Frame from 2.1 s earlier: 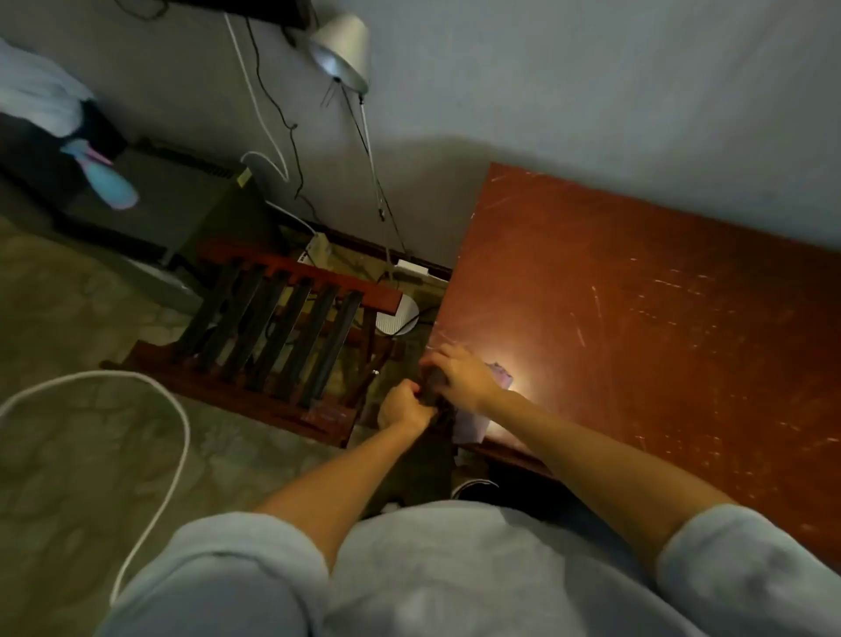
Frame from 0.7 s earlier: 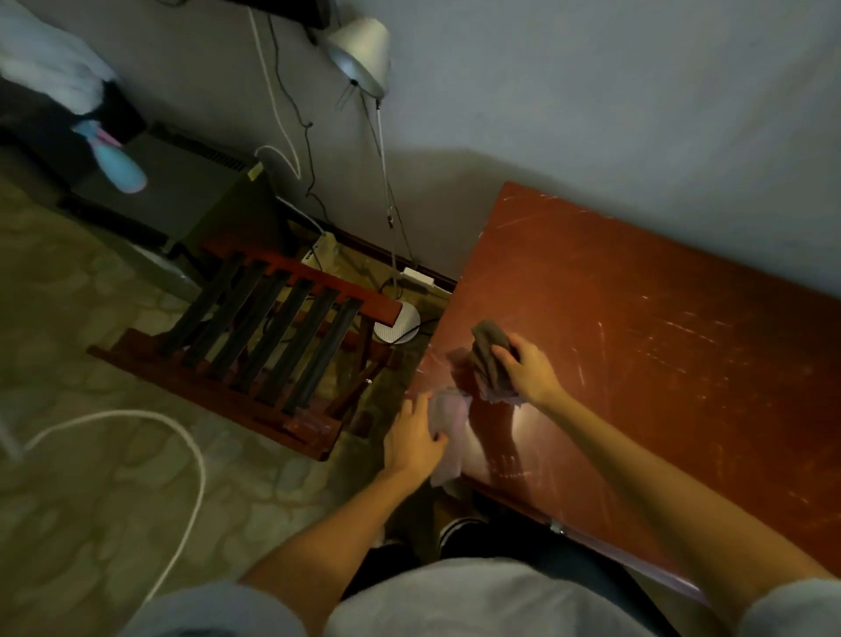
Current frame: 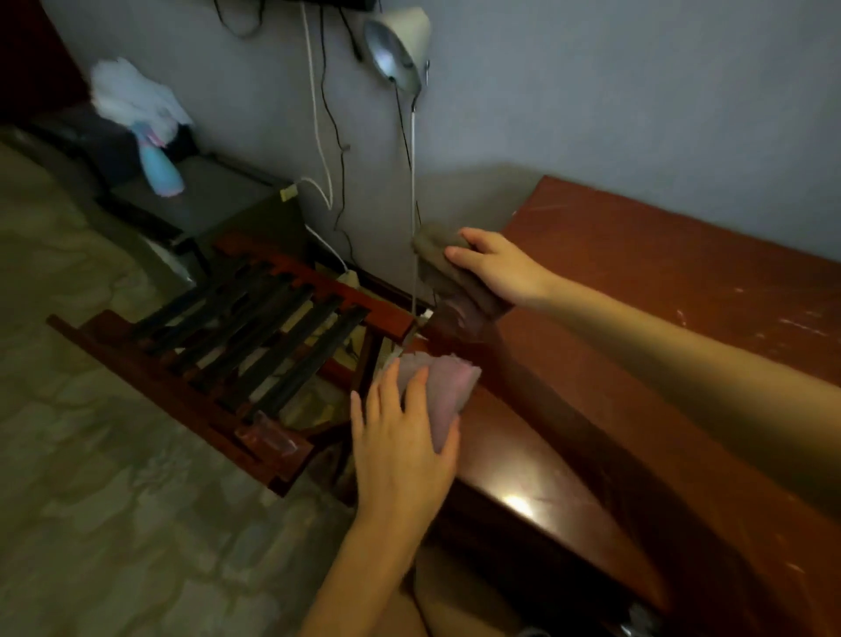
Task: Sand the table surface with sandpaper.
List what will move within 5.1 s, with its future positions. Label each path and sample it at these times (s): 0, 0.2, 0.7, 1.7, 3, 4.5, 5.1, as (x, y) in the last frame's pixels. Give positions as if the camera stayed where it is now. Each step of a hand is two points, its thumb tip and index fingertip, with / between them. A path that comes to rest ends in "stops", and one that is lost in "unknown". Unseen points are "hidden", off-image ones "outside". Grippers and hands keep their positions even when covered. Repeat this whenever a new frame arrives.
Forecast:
dark gray-brown folded sandpaper: (456, 272) (525, 310) (422, 393) (375, 387) hidden hidden hidden
pale purple cloth: (436, 393) (381, 370) (297, 428) (323, 401) (353, 382) (416, 373) (335, 418)
left hand: (454, 424)/(426, 379) (390, 401)/(378, 372) (313, 485)/(285, 442) (341, 439)/(310, 398) (375, 416)/(356, 370) (428, 352)/(390, 314) (438, 336)/(411, 319)
right hand: (444, 253)/(442, 261) (504, 272)/(512, 294) (406, 374)/(399, 344) (387, 390)/(360, 349) (376, 360)/(347, 334) (407, 331)/(379, 311) (429, 318)/(405, 304)

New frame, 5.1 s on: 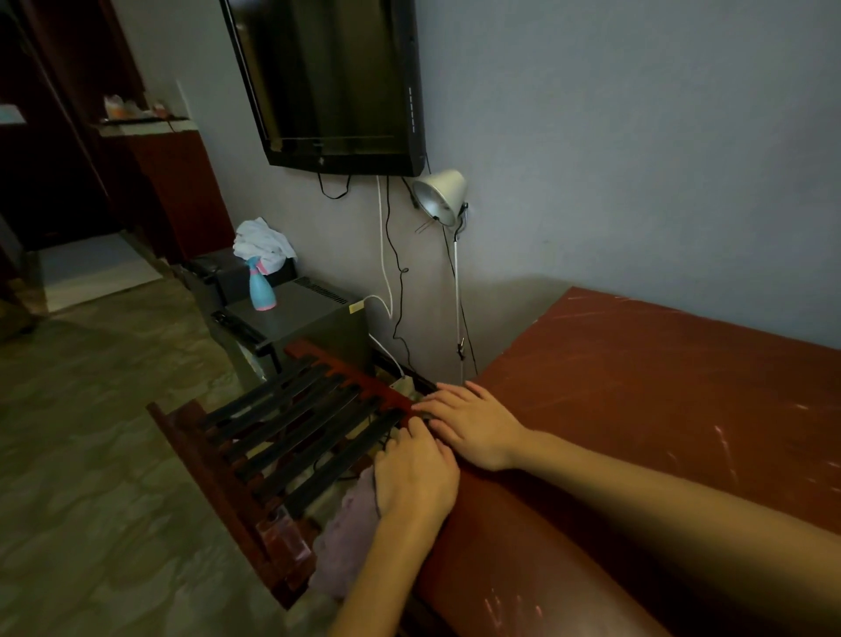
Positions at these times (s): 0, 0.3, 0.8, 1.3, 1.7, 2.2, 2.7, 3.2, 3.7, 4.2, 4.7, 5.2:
dark gray-brown folded sandpaper: hidden (454, 380) (438, 399) (459, 394) (477, 367) (474, 371) (492, 358) (513, 336) (498, 344) (512, 344) (534, 318) (515, 336)
left hand: (436, 436)/(415, 418) (435, 434)/(420, 414) (436, 435)/(421, 418) (463, 438)/(449, 398) (485, 399)/(457, 371) (475, 375)/(470, 381) (505, 373)/(492, 346) (508, 375)/(500, 342) stops
right hand: (430, 418)/(412, 403) (455, 375)/(443, 364) (443, 394)/(424, 377) (459, 403)/(444, 375) (482, 361)/(468, 351) (477, 368)/(463, 365) (499, 360)/(483, 344) (520, 331)/(507, 319) (503, 335)/(485, 322) (519, 344)/(504, 324) (540, 311)/(530, 301) (522, 331)/(505, 318)

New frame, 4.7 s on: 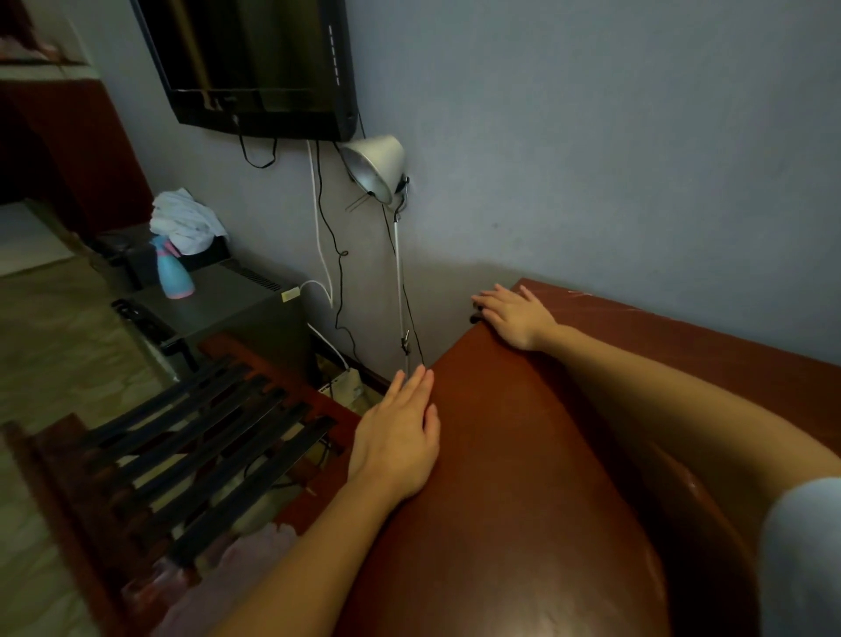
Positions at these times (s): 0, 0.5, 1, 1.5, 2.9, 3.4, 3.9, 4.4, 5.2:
dark gray-brown folded sandpaper: (477, 315) (453, 339) (503, 301) (473, 310) (519, 305) (567, 288) (501, 318) (589, 302) (533, 308)
right hand: (483, 308)/(474, 295) (461, 334)/(443, 317) (509, 304)/(506, 285) (478, 301)/(469, 292) (520, 310)/(532, 288) (572, 289)/(582, 282) (508, 320)/(501, 299) (594, 309)/(597, 290) (539, 310)/(536, 291)

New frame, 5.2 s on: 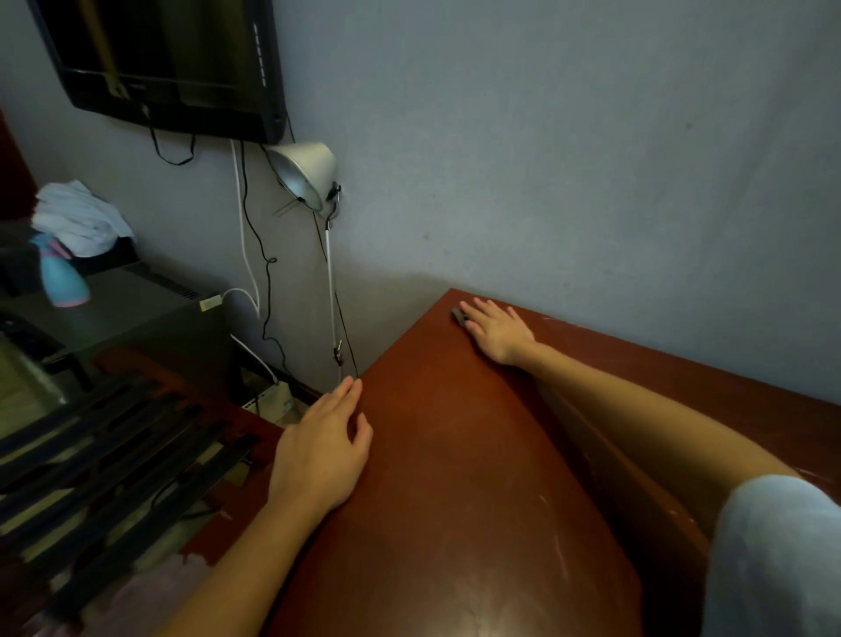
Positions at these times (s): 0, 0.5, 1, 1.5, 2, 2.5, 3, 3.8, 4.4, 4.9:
dark gray-brown folded sandpaper: (460, 318) (402, 374) (468, 343) (368, 390) (483, 368) (360, 393) (444, 396) (410, 409) (301, 418) (374, 493)
pale purple cloth: (152, 595) (152, 595) (152, 595) (152, 595) (152, 595) (152, 595) (152, 595) (261, 531) (255, 533) (266, 519)
left hand: (365, 402)/(358, 361) (365, 403)/(356, 363) (364, 404)/(356, 364) (363, 403)/(350, 365) (365, 402)/(349, 365) (358, 404)/(339, 366) (355, 406)/(344, 367) (250, 567)/(233, 495) stops
right hand: (465, 320)/(463, 302) (409, 380)/(401, 347) (473, 347)/(469, 323) (374, 389)/(362, 358) (488, 375)/(482, 346) (370, 393)/(354, 361) (452, 405)/(444, 367) (417, 415)/(410, 377) (308, 420)/(298, 385) (385, 506)/(376, 446)

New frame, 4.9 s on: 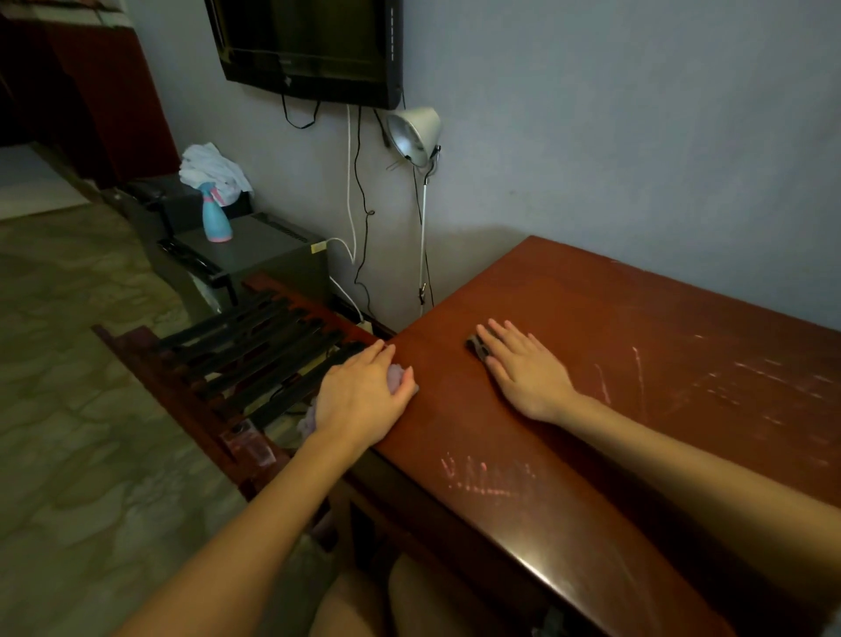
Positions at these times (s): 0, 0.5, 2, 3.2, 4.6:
dark gray-brown folded sandpaper: (478, 348) (416, 328) (391, 429) (308, 404) (325, 420)
pale purple cloth: (386, 384) (386, 382) (362, 380) (290, 373) (309, 383)
left hand: (410, 362)/(393, 335) (406, 362)/(385, 334) (359, 393)/(360, 355) (285, 387)/(278, 348) (305, 394)/(301, 354)
right hand: (487, 354)/(480, 321) (424, 329)/(414, 303) (393, 439)/(392, 385) (326, 410)/(309, 357) (331, 419)/(314, 370)

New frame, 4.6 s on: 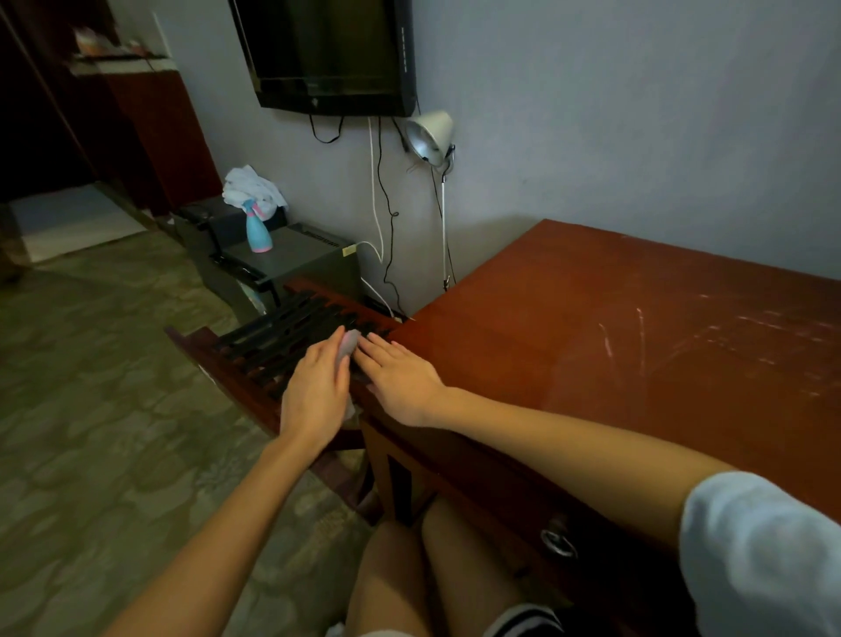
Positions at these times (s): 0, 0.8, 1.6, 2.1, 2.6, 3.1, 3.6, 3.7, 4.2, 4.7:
dark gray-brown folded sandpaper: (361, 378) (425, 359) (423, 393) (515, 296) (425, 401) (518, 430) (510, 465) (537, 453) (490, 423) (557, 377)
pale purple cloth: (347, 349) (405, 345) (405, 340) (407, 340) (406, 341) (378, 366) stops
left hand: (344, 355)/(339, 324) (404, 349)/(400, 322) (403, 346)/(402, 324) (405, 345)/(403, 323) (415, 336)/(402, 312) (456, 366)/(457, 337) stops
right hand: (367, 376)/(351, 338) (436, 357)/(421, 329) (433, 398)/(413, 360) (523, 298)/(525, 278) (421, 413)/(419, 361) (539, 454)/(511, 387) (539, 488)/(499, 414) (566, 478)/(523, 408) (499, 440)/(486, 387) (570, 386)/(557, 347)

